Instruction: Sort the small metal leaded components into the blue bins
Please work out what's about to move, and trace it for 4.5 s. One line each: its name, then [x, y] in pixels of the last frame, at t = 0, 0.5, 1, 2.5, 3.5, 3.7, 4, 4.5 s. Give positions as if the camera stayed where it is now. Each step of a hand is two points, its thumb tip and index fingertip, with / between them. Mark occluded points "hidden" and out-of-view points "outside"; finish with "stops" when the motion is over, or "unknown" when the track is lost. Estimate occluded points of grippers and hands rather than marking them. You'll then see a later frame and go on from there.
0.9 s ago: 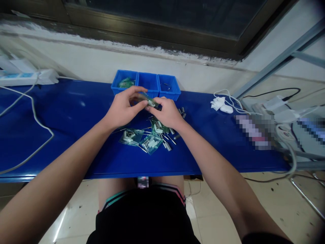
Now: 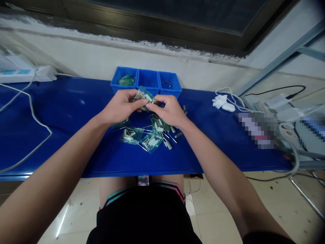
small green plastic bag of parts: [144, 97] [143, 98] [142, 93] [126, 81] stops
thin metal pin: hidden hidden hidden [147, 102] [152, 93] [163, 89] [173, 91] hidden
left hand: [151, 102]/[146, 104] [150, 102]/[145, 104] [148, 93]/[142, 100] [150, 107]/[146, 105] [144, 96]/[141, 104] [141, 96]/[139, 101] [132, 93]/[131, 96] [139, 102]/[146, 102]
right hand: [145, 103]/[152, 112] [145, 102]/[152, 109] [147, 98]/[149, 105] [148, 95]/[147, 98] [153, 95]/[149, 90] [166, 83]/[166, 79] [177, 75]/[182, 90] [152, 104]/[151, 100]

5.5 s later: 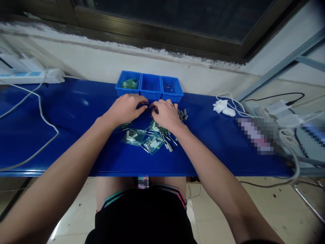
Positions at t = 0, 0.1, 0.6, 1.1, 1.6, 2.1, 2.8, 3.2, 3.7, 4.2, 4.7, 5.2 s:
thin metal pin: hidden hidden hidden hidden [150, 105] [153, 102] [151, 98] [151, 98] [171, 92] hidden hidden hidden
left hand: [145, 107]/[148, 102] [143, 102]/[145, 98] [145, 108]/[147, 104] [144, 107]/[147, 103] [144, 107]/[147, 102] [151, 113]/[148, 111] [146, 102]/[146, 105] [144, 100]/[145, 104] [149, 111]/[151, 110] [146, 112]/[150, 113] [145, 112]/[149, 112] [144, 106]/[148, 105]
right hand: [154, 111]/[151, 108] [155, 111]/[150, 109] [151, 114]/[147, 112] [152, 114]/[147, 111] [153, 110]/[146, 103] [152, 106]/[152, 99] [154, 95]/[151, 96] [155, 95]/[155, 99] [176, 84]/[177, 95] [174, 90]/[174, 96] [172, 91]/[173, 97] [152, 106]/[151, 107]

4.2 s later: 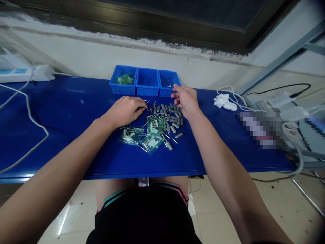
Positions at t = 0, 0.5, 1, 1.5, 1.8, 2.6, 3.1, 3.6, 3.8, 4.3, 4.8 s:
thin metal pin: hidden hidden [147, 102] [149, 101] [148, 98] [152, 91] [171, 87] hidden hidden hidden hidden
left hand: [144, 108]/[148, 109] [142, 109]/[147, 109] [141, 102]/[146, 101] [143, 99]/[148, 100] [143, 99]/[152, 94] [147, 95]/[148, 80] [147, 112]/[148, 110] [143, 109]/[146, 110] [146, 110]/[147, 109] [143, 108]/[148, 107] [147, 101]/[150, 101]
right hand: [173, 84]/[173, 91] [171, 85]/[171, 92] [150, 102]/[149, 104] [148, 101]/[149, 102] [148, 97]/[150, 99] [154, 88]/[155, 88] [176, 83]/[176, 91] [173, 85]/[172, 91] [172, 86]/[171, 91] [166, 86]/[166, 92] [150, 100]/[149, 104]

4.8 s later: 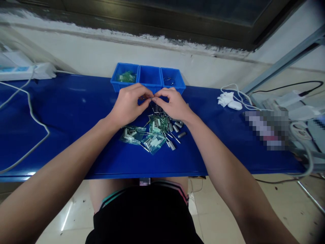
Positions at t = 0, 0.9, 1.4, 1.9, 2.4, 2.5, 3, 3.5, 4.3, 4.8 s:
thin metal pin: [153, 98] [151, 93] [157, 89] [173, 86] hidden hidden hidden hidden hidden hidden
left hand: [149, 99]/[152, 99] [149, 93]/[150, 98] [150, 103]/[151, 100] [148, 109]/[149, 108] [152, 108]/[155, 103] [152, 109]/[155, 106] [149, 109]/[150, 109] [146, 109]/[146, 110] [146, 109]/[144, 109] [145, 103]/[147, 104]
right hand: [152, 98]/[151, 102] [152, 96]/[148, 94] [155, 91]/[151, 84] [176, 70]/[180, 86] [172, 78]/[174, 90] [173, 79]/[174, 90] [171, 80]/[172, 89] [155, 110]/[147, 102] [150, 111]/[143, 102] [154, 103]/[146, 93]

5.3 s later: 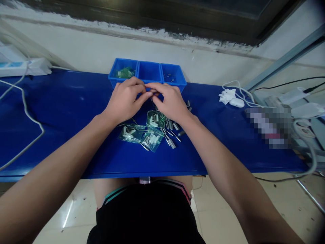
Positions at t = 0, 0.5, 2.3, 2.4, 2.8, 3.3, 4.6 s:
thin metal pin: [153, 93] [170, 82] hidden hidden hidden hidden hidden
thin metal pin: hidden hidden [137, 107] [141, 103] [147, 89] [173, 65] hidden
left hand: [150, 93]/[147, 97] [147, 97]/[139, 105] [137, 86]/[135, 95] [138, 85]/[136, 97] [145, 88]/[141, 97] [143, 92]/[143, 89] [131, 94]/[132, 97]
right hand: [153, 97]/[141, 88] [174, 69]/[177, 83] [142, 108]/[140, 108] [144, 103]/[141, 103] [148, 88]/[148, 86] [181, 59]/[175, 76] [146, 104]/[139, 106]

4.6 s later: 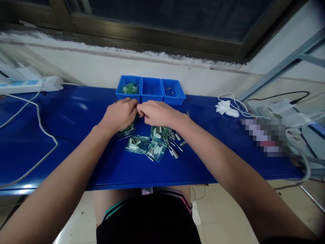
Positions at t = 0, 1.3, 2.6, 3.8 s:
left hand: [136, 107]/[136, 110] [150, 108]/[148, 114] [150, 100]/[149, 101] [142, 90]/[144, 100]
right hand: [149, 116]/[143, 118] [155, 109]/[160, 114] [155, 109]/[154, 107] [127, 147]/[123, 152]

